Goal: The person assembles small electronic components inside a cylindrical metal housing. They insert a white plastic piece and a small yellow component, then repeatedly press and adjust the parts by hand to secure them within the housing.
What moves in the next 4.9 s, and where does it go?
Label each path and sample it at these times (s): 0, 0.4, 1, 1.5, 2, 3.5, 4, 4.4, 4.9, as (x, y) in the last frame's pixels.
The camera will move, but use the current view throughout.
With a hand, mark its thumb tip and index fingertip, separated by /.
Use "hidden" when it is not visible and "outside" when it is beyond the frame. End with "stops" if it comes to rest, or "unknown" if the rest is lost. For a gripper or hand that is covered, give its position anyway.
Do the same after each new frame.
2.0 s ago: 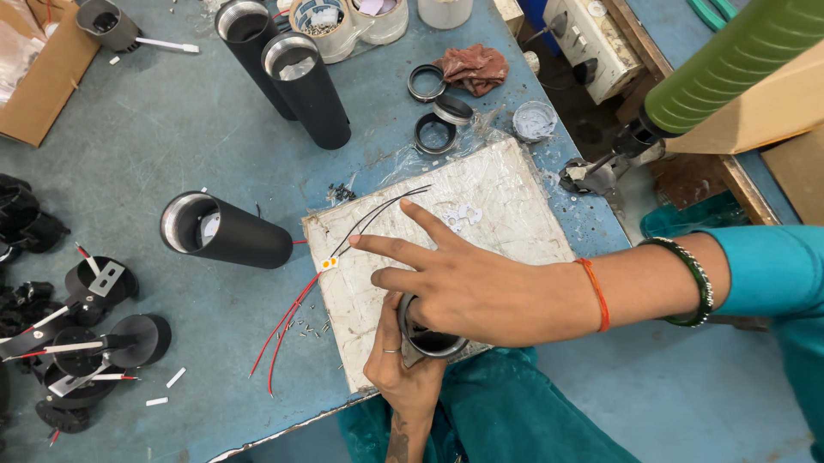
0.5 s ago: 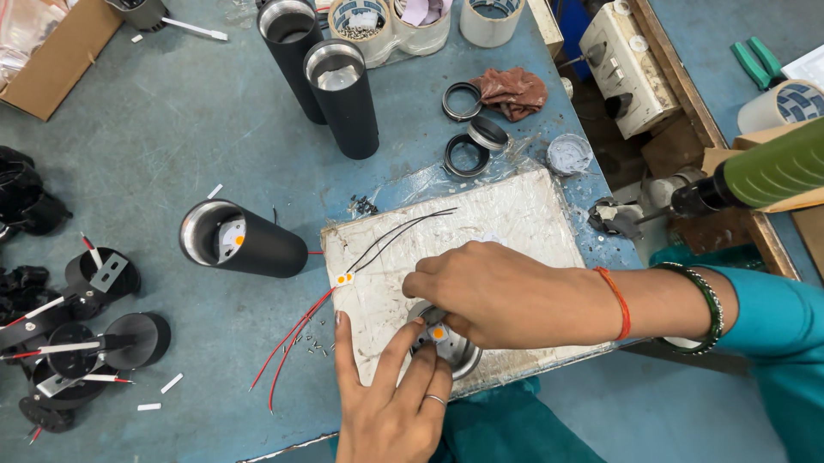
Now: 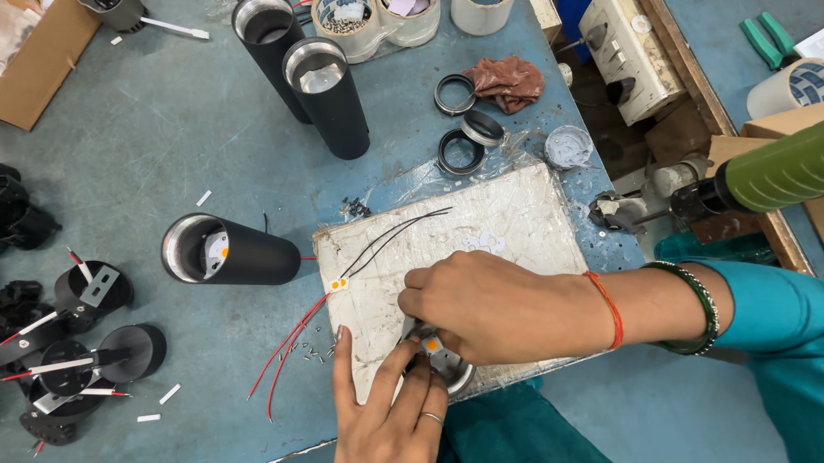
left hand: (432, 385)/(429, 376) (435, 403)/(435, 383) (433, 398)/(434, 384) (432, 399)/(431, 384) (427, 389)/(431, 370) (447, 369)/(401, 321) stops
right hand: (450, 338)/(433, 317) (449, 338)/(423, 315) (451, 329)/(431, 312) (457, 340)/(417, 314) (445, 310)/(436, 294) (453, 365)/(455, 350) (458, 352)/(438, 352) (455, 346)/(444, 341) (453, 345)/(447, 343)

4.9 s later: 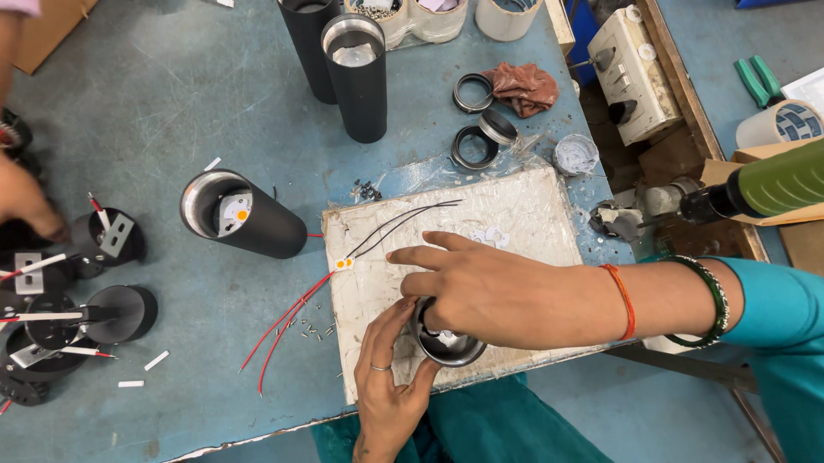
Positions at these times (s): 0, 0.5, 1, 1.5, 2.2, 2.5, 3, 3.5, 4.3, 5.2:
white plastic LED holder: (447, 337) (447, 335) (446, 322) (446, 323) (447, 323) (439, 316) (441, 323) (441, 323) (440, 322) (447, 337)
left hand: (440, 355)/(407, 303) (442, 357)/(408, 304) (439, 381)/(433, 351) (420, 379)/(426, 355) (415, 366)/(417, 350) (421, 344)/(414, 332) (424, 347)/(415, 332) (418, 352)/(420, 316) (470, 372)/(398, 290) (475, 347)/(403, 291)
right hand: (460, 327)/(453, 326) (461, 335)/(441, 322) (498, 379)/(477, 348) (490, 368)/(463, 335) (478, 362)/(473, 318) (468, 373)/(461, 323) (463, 384)/(459, 341) (475, 371)/(460, 337) (463, 332)/(447, 311) (477, 335)/(472, 318)

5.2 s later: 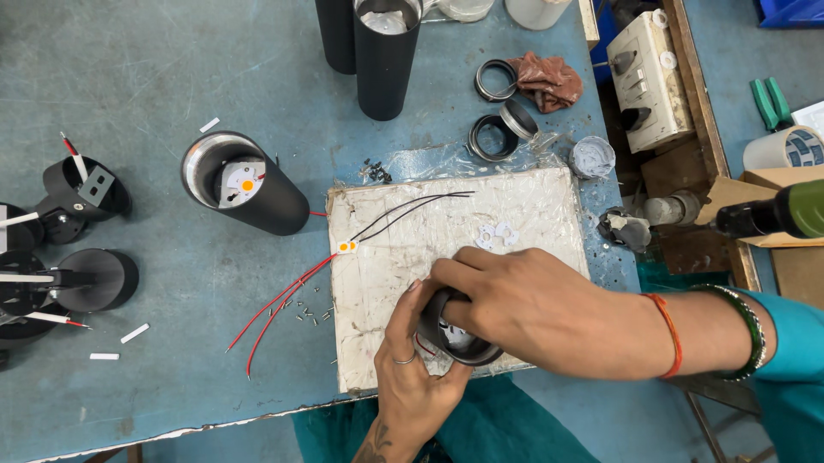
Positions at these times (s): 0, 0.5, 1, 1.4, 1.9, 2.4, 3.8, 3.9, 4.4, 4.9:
white plastic LED holder: (456, 334) (449, 335) (449, 339) (450, 341) (446, 339) (448, 341) (413, 349) (403, 355) (373, 332) hidden
yellow LED chip: hidden hidden hidden hidden hidden hidden (458, 328) (458, 328) (445, 315) (446, 317)
left hand: (477, 344)/(412, 282) (469, 344)/(406, 290) (467, 343)/(413, 303) (466, 348)/(417, 331) (463, 348)/(404, 325) (456, 352)/(410, 321) (455, 363)/(426, 352) (434, 370)/(411, 362) (446, 375)/(386, 301) (465, 348)/(418, 286)
right hand: (487, 334)/(483, 317) (470, 329)/(464, 314) (469, 332)/(467, 316) (471, 325)/(479, 315) (461, 325)/(457, 311) (460, 340)/(456, 324) (457, 404)/(425, 344) (444, 423)/(413, 347) (509, 365)/(471, 320) (489, 344)/(465, 317)

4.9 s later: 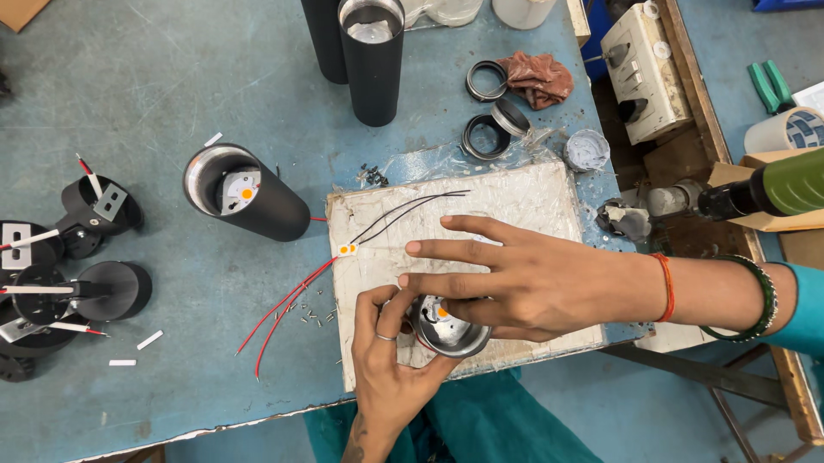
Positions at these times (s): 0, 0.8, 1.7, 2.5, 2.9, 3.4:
white plastic LED holder: hidden hidden (360, 328) (398, 306) (379, 373) (389, 323)
left hand: (465, 344)/(416, 284) (459, 341)/(413, 287) (348, 328)/(340, 280) (392, 329)/(386, 308) (359, 358)/(373, 349) (370, 333)/(373, 315)
right hand: (485, 337)/(461, 311) (474, 321)/(472, 313) (459, 354)/(463, 336) (421, 312)/(397, 282) (410, 430)/(373, 390) (425, 328)/(401, 311)

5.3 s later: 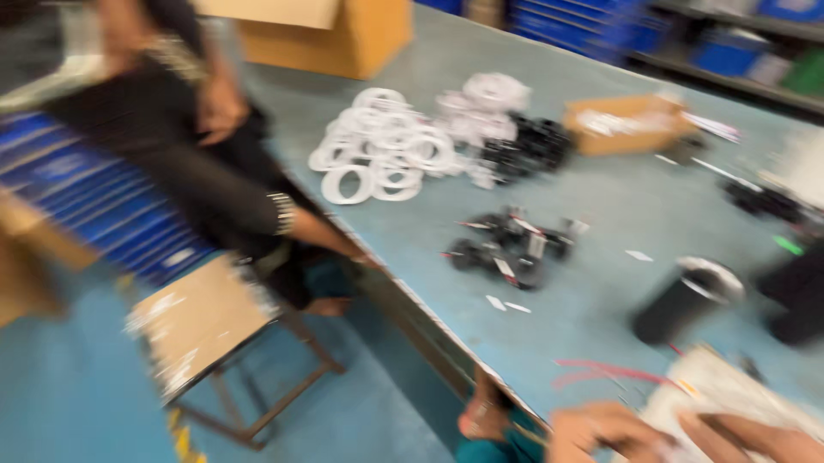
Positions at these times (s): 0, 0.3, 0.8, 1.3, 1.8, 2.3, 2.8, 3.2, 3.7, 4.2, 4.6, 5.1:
white plastic LED holder: hidden (663, 443) outside outside outside outside outside outside outside outside stops
left hand: (644, 441)/(650, 436) (640, 461)/(648, 460) outside outside/(768, 431) outside/(763, 444) outside/(774, 449) outside outside outside outside outside outside

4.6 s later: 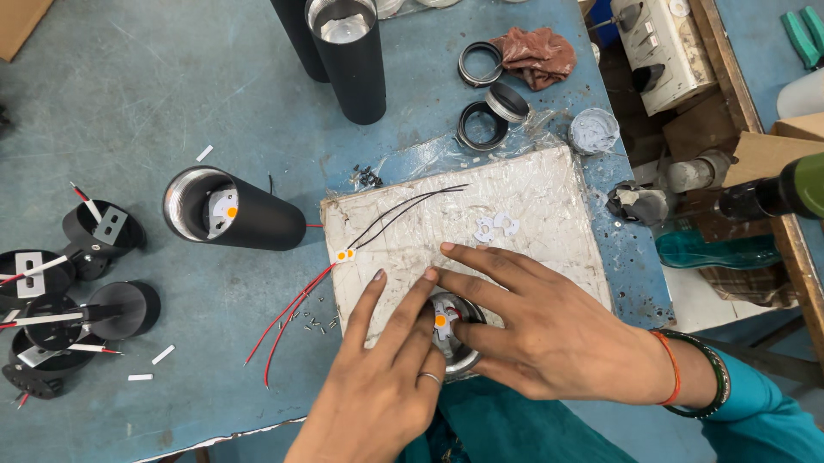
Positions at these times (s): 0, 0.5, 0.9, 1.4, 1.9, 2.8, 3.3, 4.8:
left hand: (425, 369)/(417, 360) (419, 375)/(417, 362) (417, 382)/(413, 370) (420, 385)/(416, 370) (421, 389)/(418, 370) (423, 392)/(425, 369) (431, 388)/(432, 365) (432, 379)/(425, 377)
right hand: (478, 376)/(467, 337) (481, 375)/(479, 338) (479, 375)/(486, 336) (479, 372)/(481, 336) (482, 369)/(477, 329) (487, 371)/(483, 342) (488, 398)/(474, 343) (489, 401)/(487, 348)

